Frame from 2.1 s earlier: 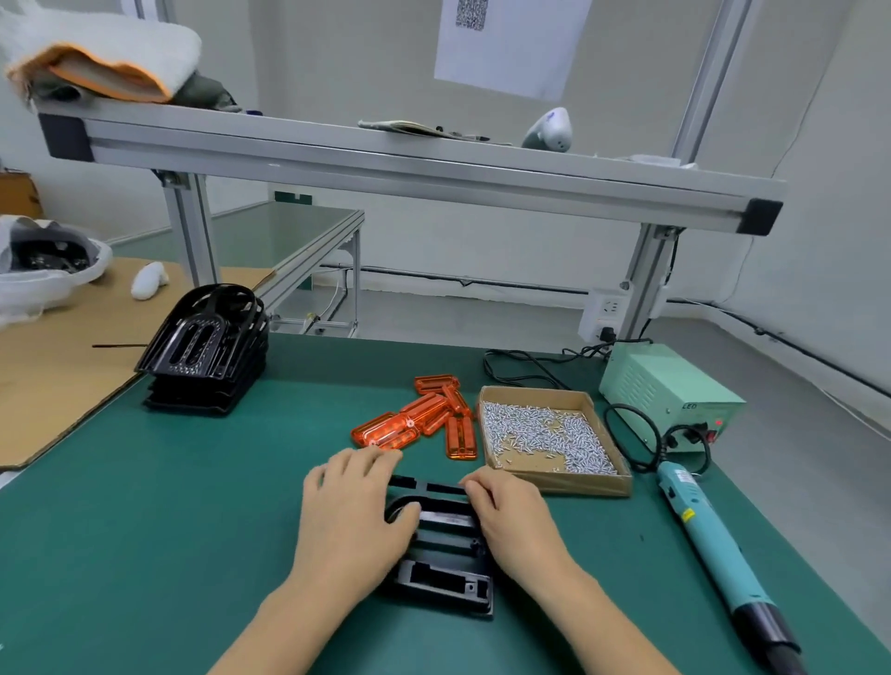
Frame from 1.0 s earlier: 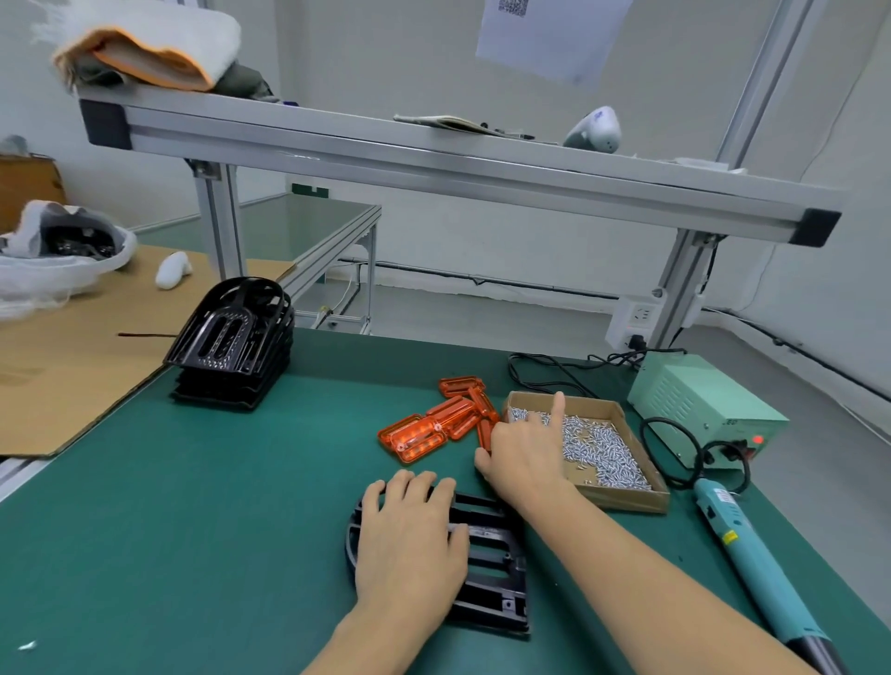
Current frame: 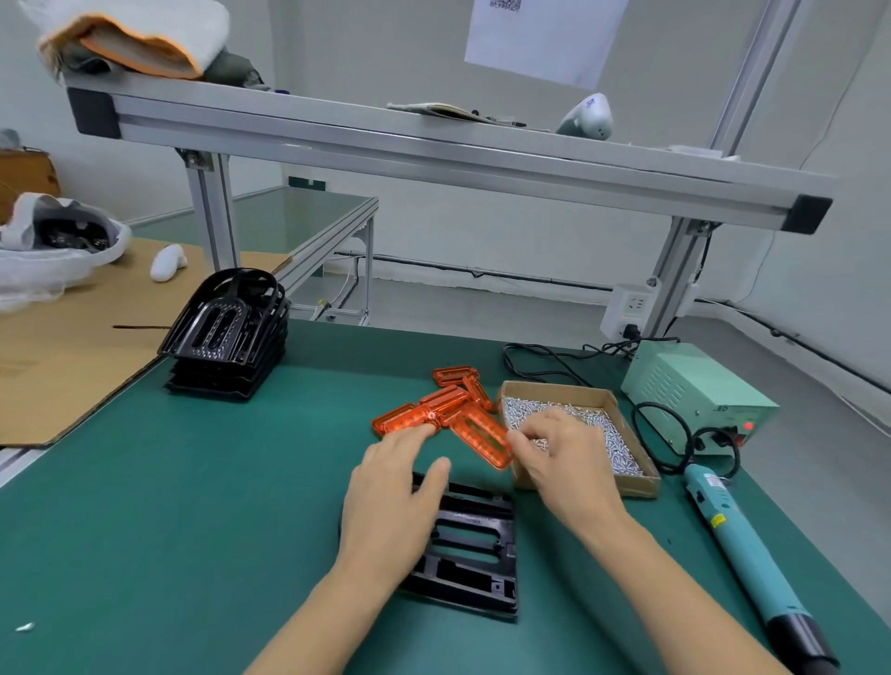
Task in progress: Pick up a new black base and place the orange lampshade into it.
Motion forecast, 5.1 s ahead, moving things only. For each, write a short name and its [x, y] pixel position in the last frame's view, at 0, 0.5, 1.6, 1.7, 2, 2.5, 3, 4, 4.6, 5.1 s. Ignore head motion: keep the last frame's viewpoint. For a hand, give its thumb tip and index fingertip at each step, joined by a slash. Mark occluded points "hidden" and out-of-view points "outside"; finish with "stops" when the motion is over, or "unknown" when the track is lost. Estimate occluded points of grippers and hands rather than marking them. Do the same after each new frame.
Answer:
black plastic base: [440, 543] [440, 543] [440, 543] [440, 543] [440, 543] [440, 543] [440, 543] [442, 565] [453, 560] [453, 550]
orange lampshade: [482, 436] [471, 481] [478, 501] [479, 492] [483, 479] [479, 484] [475, 521] [468, 540] [469, 528] [469, 526]
left hand: [444, 452]/[439, 412] [439, 457]/[451, 442] [490, 481]/[496, 457] [482, 474]/[487, 454] [458, 507]/[471, 444] [458, 507]/[464, 443] [456, 533]/[470, 478] [460, 535]/[465, 489] [470, 534]/[459, 486] [468, 532]/[457, 488]
right hand: [510, 427]/[512, 450] [503, 473]/[499, 481] [497, 476]/[491, 468] [502, 477]/[494, 470] [512, 475]/[505, 466] [511, 475]/[504, 476] [506, 508]/[506, 522] [495, 518]/[504, 539] [500, 515]/[495, 511] [578, 505]/[575, 466]

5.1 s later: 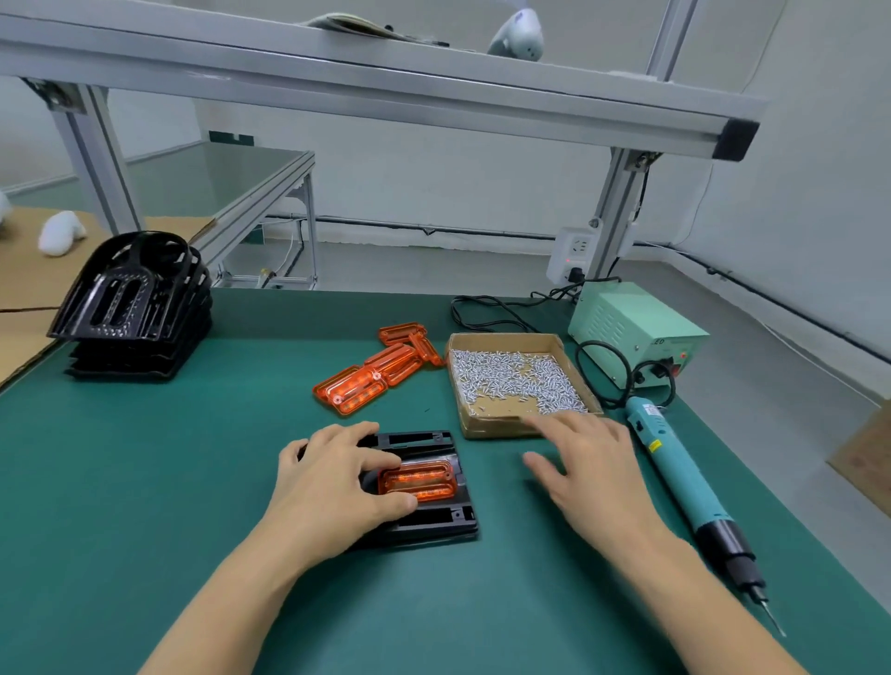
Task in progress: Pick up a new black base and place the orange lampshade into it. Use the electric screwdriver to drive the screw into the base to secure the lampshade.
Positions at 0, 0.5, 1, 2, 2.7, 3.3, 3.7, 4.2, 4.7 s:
teal electric screwdriver: [689, 487] [674, 467] [718, 467] [717, 342] [720, 344] [667, 307] [649, 314] [651, 318] [643, 320]
left hand: [417, 487]/[405, 445] [417, 485]/[405, 446] [419, 485]/[405, 445] [496, 394]/[494, 390] [504, 375]/[504, 384] [465, 424]/[455, 410] stops
right hand: [525, 447]/[521, 411] [637, 458]/[663, 414] [669, 456]/[679, 435] [637, 324]/[665, 314] [636, 322]/[659, 319] [626, 283]/[642, 289] [622, 290]/[634, 293] [616, 294]/[630, 293] [613, 296]/[624, 295]

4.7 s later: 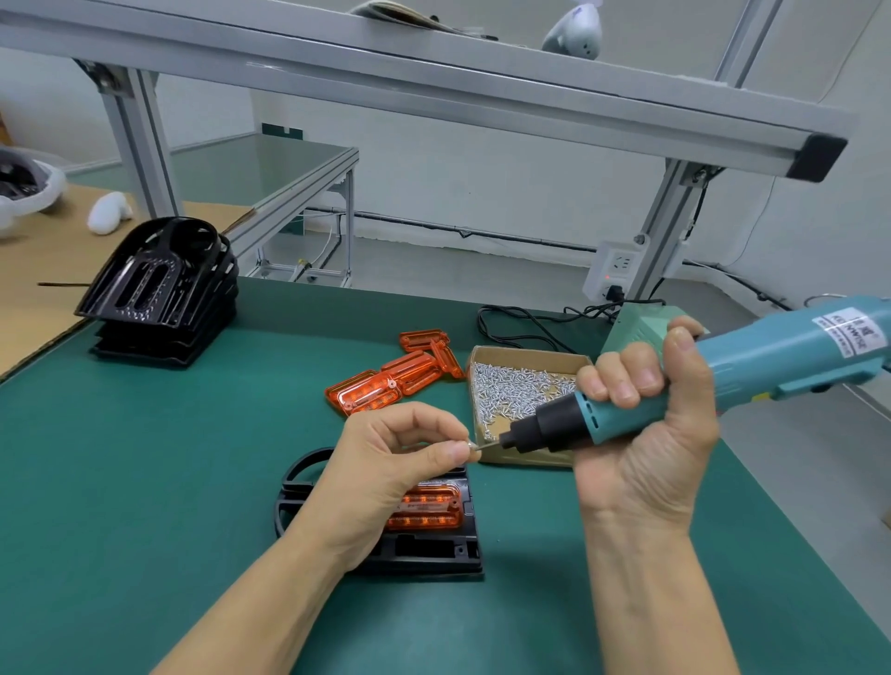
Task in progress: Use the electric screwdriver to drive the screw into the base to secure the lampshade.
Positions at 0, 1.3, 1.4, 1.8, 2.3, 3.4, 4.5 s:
black plastic base: [393, 534] [393, 534] [393, 534] [393, 534] [410, 535] stops
teal electric screwdriver: [706, 373] [682, 385] [679, 387] [677, 375] [593, 344] [514, 348] [513, 352]
small silver screw: [473, 447] [468, 451] [467, 453] [461, 447] [464, 487] [452, 501] [452, 503]
left hand: [474, 457]/[472, 439] [462, 457]/[466, 453] [460, 457]/[468, 451] [439, 429]/[444, 399] [454, 571]/[463, 519] [449, 566]/[461, 515] [446, 571]/[459, 516]
right hand: [663, 330]/[676, 330] [633, 343]/[647, 343] [635, 348]/[648, 349] [626, 330]/[643, 336] [516, 339]/[530, 327] [442, 367]/[447, 343] [438, 373]/[451, 341]

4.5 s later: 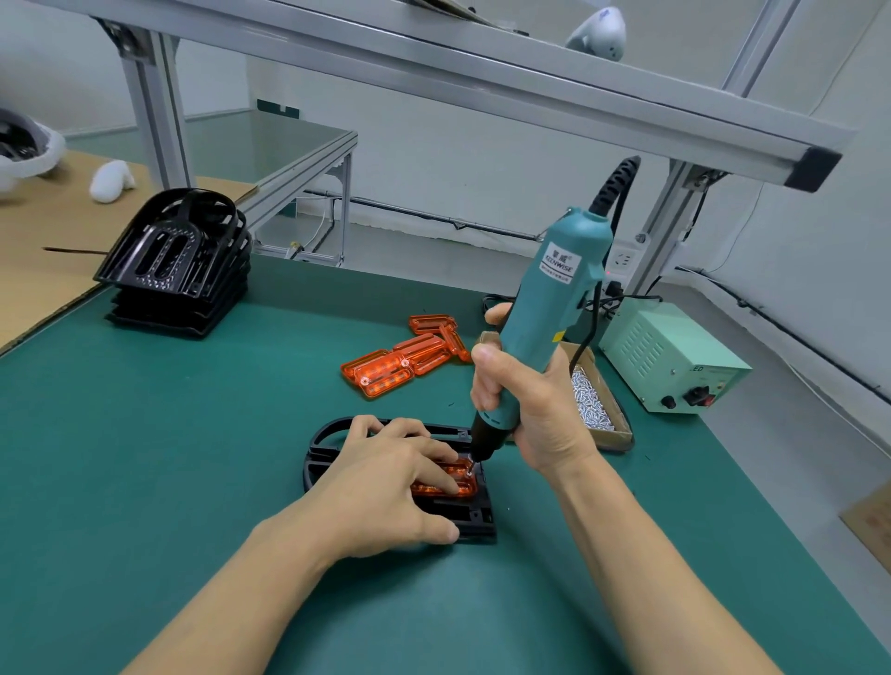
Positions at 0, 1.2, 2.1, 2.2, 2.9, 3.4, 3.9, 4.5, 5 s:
teal electric screwdriver: [540, 331] [719, 368] [740, 380] [737, 379] [729, 380] [727, 378] [731, 380] [725, 380] [696, 371]
left hand: [465, 532]/[472, 486] [472, 525]/[476, 481] [496, 374]/[504, 377] [496, 376]/[503, 380] [498, 374]/[503, 379] [500, 385]/[502, 387] [521, 374]/[525, 388] [497, 440]/[488, 425] [481, 445]/[472, 425]
right hand: [469, 348]/[482, 319] [641, 340]/[664, 327] [662, 345]/[688, 337] [662, 346]/[686, 338] [656, 348]/[681, 342] [652, 347]/[677, 340] [655, 347]/[680, 341] [677, 335]/[701, 335] [654, 331]/[668, 326]

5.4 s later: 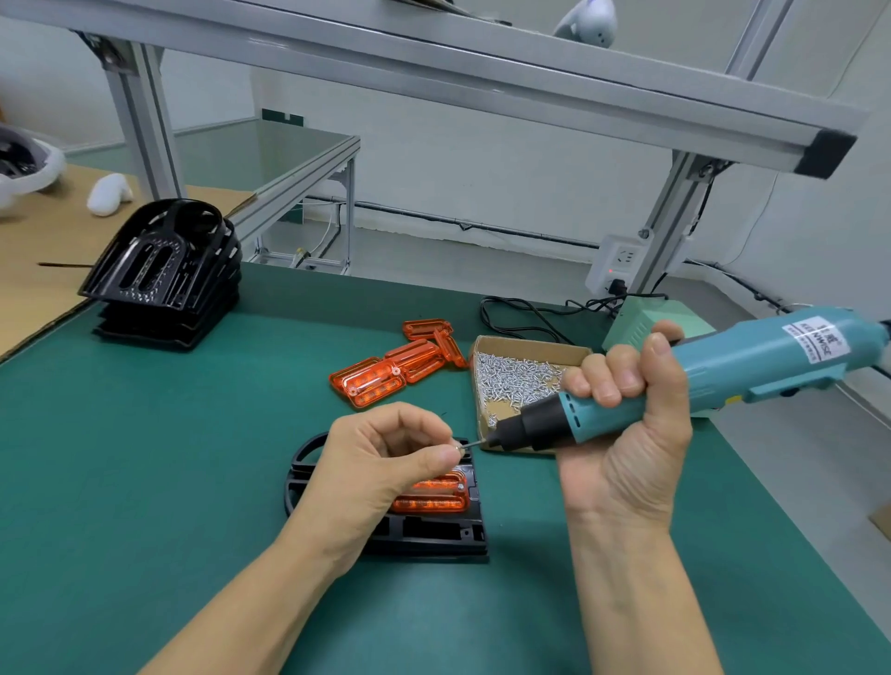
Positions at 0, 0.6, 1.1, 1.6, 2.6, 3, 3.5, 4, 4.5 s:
black plastic base: [393, 520] [393, 520] [393, 520] [394, 503] stops
teal electric screwdriver: [692, 376] [671, 375] [650, 381] [578, 349] [482, 322] [451, 309] [421, 301] [432, 300] [424, 308]
small silver screw: [461, 447] [456, 450] [452, 464] [424, 476] [398, 479] stops
left hand: [464, 463]/[455, 441] [458, 461]/[452, 444] [389, 432]/[401, 408] [383, 450]/[396, 434] [382, 448]/[394, 432] [381, 447]/[393, 434] [382, 446]/[395, 432] [382, 446]/[394, 430] [381, 447]/[391, 448]
right hand: [637, 335]/[656, 327] [611, 341]/[632, 330] [595, 349]/[615, 338] [505, 341]/[524, 321] [410, 334]/[422, 314] [374, 344]/[381, 315] [351, 345]/[349, 317] [362, 338]/[360, 314] [351, 358]/[346, 326]

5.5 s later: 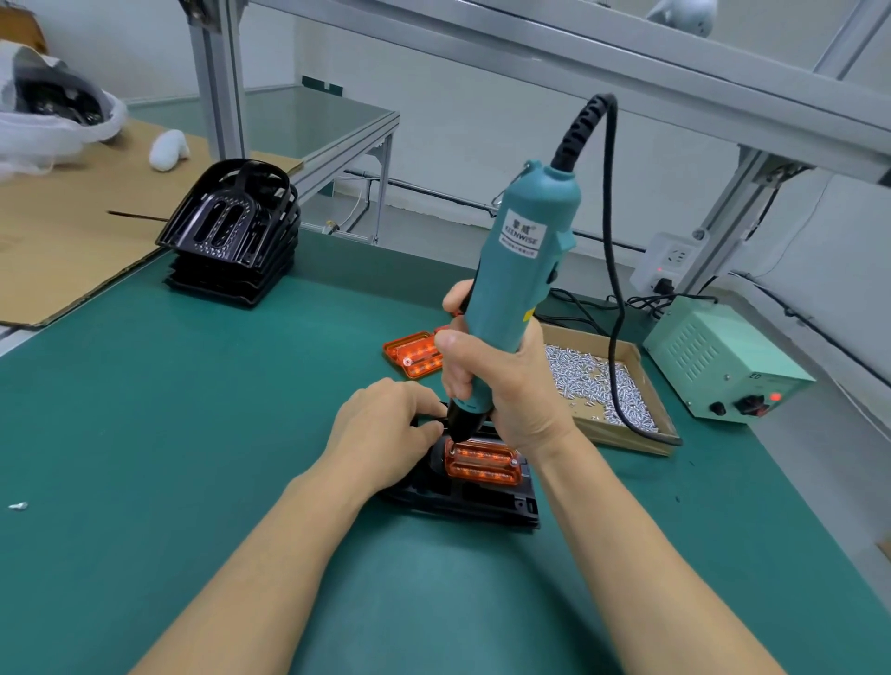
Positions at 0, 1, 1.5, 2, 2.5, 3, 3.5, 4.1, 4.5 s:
teal electric screwdriver: [510, 290] [668, 225] outside [859, 481] [789, 513] [769, 517] [757, 525] stops
left hand: [436, 416]/[426, 428] [441, 408]/[460, 397] [441, 413]/[454, 402] stops
right hand: [432, 333]/[443, 301] [565, 229]/[584, 210] [844, 309]/[869, 329] [819, 432]/[832, 465] [737, 476]/[770, 506] [716, 487]/[769, 509] [701, 478]/[759, 513] [686, 480]/[754, 508] [702, 488]/[759, 495]

